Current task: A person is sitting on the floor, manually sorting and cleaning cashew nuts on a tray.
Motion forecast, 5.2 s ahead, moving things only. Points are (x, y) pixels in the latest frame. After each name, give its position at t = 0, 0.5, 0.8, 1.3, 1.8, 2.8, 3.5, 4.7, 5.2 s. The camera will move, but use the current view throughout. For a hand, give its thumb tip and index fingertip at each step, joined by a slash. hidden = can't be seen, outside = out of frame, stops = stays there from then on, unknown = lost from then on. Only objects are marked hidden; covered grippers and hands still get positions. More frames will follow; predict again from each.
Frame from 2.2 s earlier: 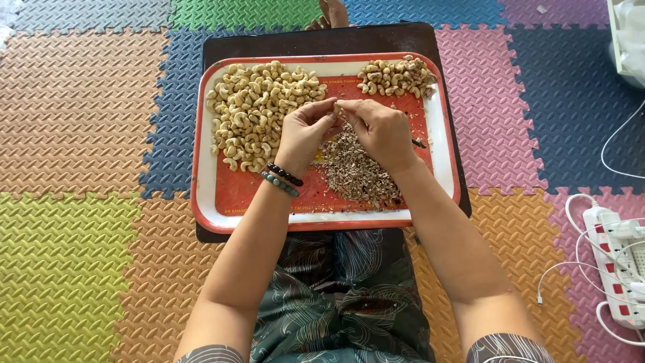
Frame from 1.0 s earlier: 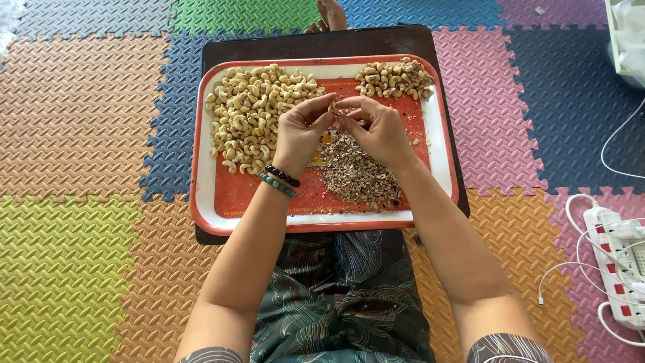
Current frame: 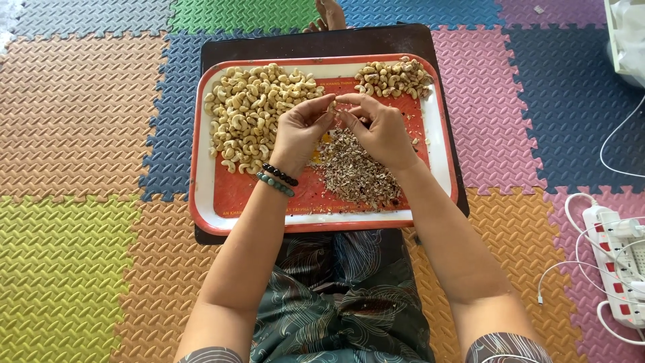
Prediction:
small black-handled knife: (364, 120) (363, 120) (415, 138) (415, 144) (362, 120) hidden (443, 129) (372, 107) (372, 105)
right hand: (338, 112)/(336, 99) (341, 115)/(337, 98) (342, 113)/(339, 99) (343, 108)/(335, 95) (340, 113)/(335, 96) (363, 97)/(358, 92) (390, 95)/(391, 55) (342, 115)/(359, 65) (340, 112)/(361, 61)

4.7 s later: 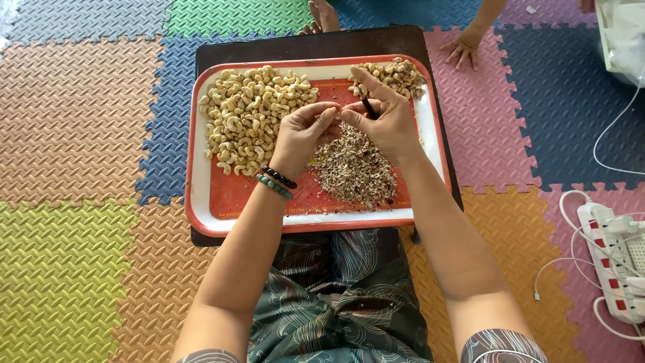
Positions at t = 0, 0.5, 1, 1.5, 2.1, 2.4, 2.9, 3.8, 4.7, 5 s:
small black-handled knife: (369, 108) (369, 106) (364, 119) (357, 122) stops
cashew nut: (337, 112) (333, 104) (322, 102) (327, 103) (327, 104) (327, 106) (329, 106) (329, 112) (330, 106) (330, 106)
left hand: (327, 110)/(333, 105) (325, 110)/(328, 101) (321, 108)/(320, 96) (325, 109)/(321, 99) (326, 109)/(321, 101) (327, 112)/(321, 104) (325, 112)/(319, 103) (323, 111)/(325, 105) (327, 113)/(324, 102) (329, 112)/(322, 100)
right hand: (339, 117)/(356, 67) (337, 114)/(358, 63) (344, 104)/(336, 83) (335, 112)/(326, 96) (334, 110)/(325, 96) (335, 110)/(328, 102) (336, 113)/(326, 100) (332, 115)/(322, 101) (337, 113)/(332, 103) (332, 115)/(331, 99)

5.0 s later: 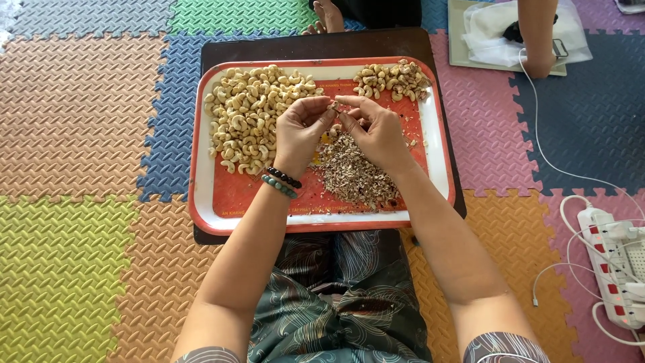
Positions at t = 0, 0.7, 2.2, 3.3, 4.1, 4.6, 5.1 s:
small black-handled knife: (364, 122) (363, 123) (367, 121) (365, 123) (366, 121) (366, 122) (417, 145)

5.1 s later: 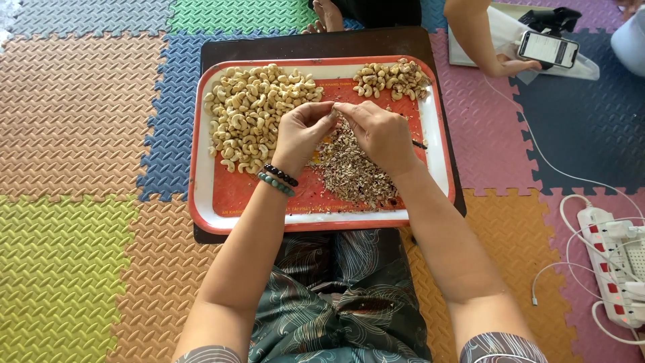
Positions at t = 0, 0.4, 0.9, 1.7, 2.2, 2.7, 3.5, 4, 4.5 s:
small black-handled knife: (416, 144) (364, 120) stops

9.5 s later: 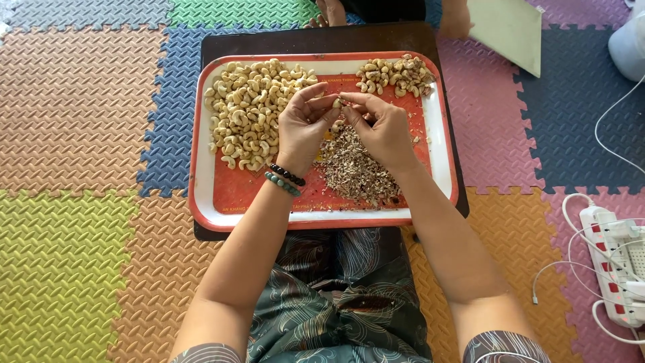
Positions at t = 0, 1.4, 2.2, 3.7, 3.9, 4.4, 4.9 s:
small black-handled knife: (368, 118) (368, 118) (367, 118) (366, 122) (420, 151) (392, 108) (391, 105)
left hand: (342, 110)/(324, 83) (330, 100)/(333, 91) (332, 103)/(333, 90) (330, 103)/(332, 95) (321, 99)/(326, 102) (339, 130)/(344, 121) (339, 114)/(342, 99)
right hand: (343, 108)/(339, 96) (347, 109)/(344, 93) (341, 110)/(340, 97) (342, 109)/(334, 101) (352, 103)/(344, 95) (373, 88)/(367, 79) (370, 91)/(367, 74)

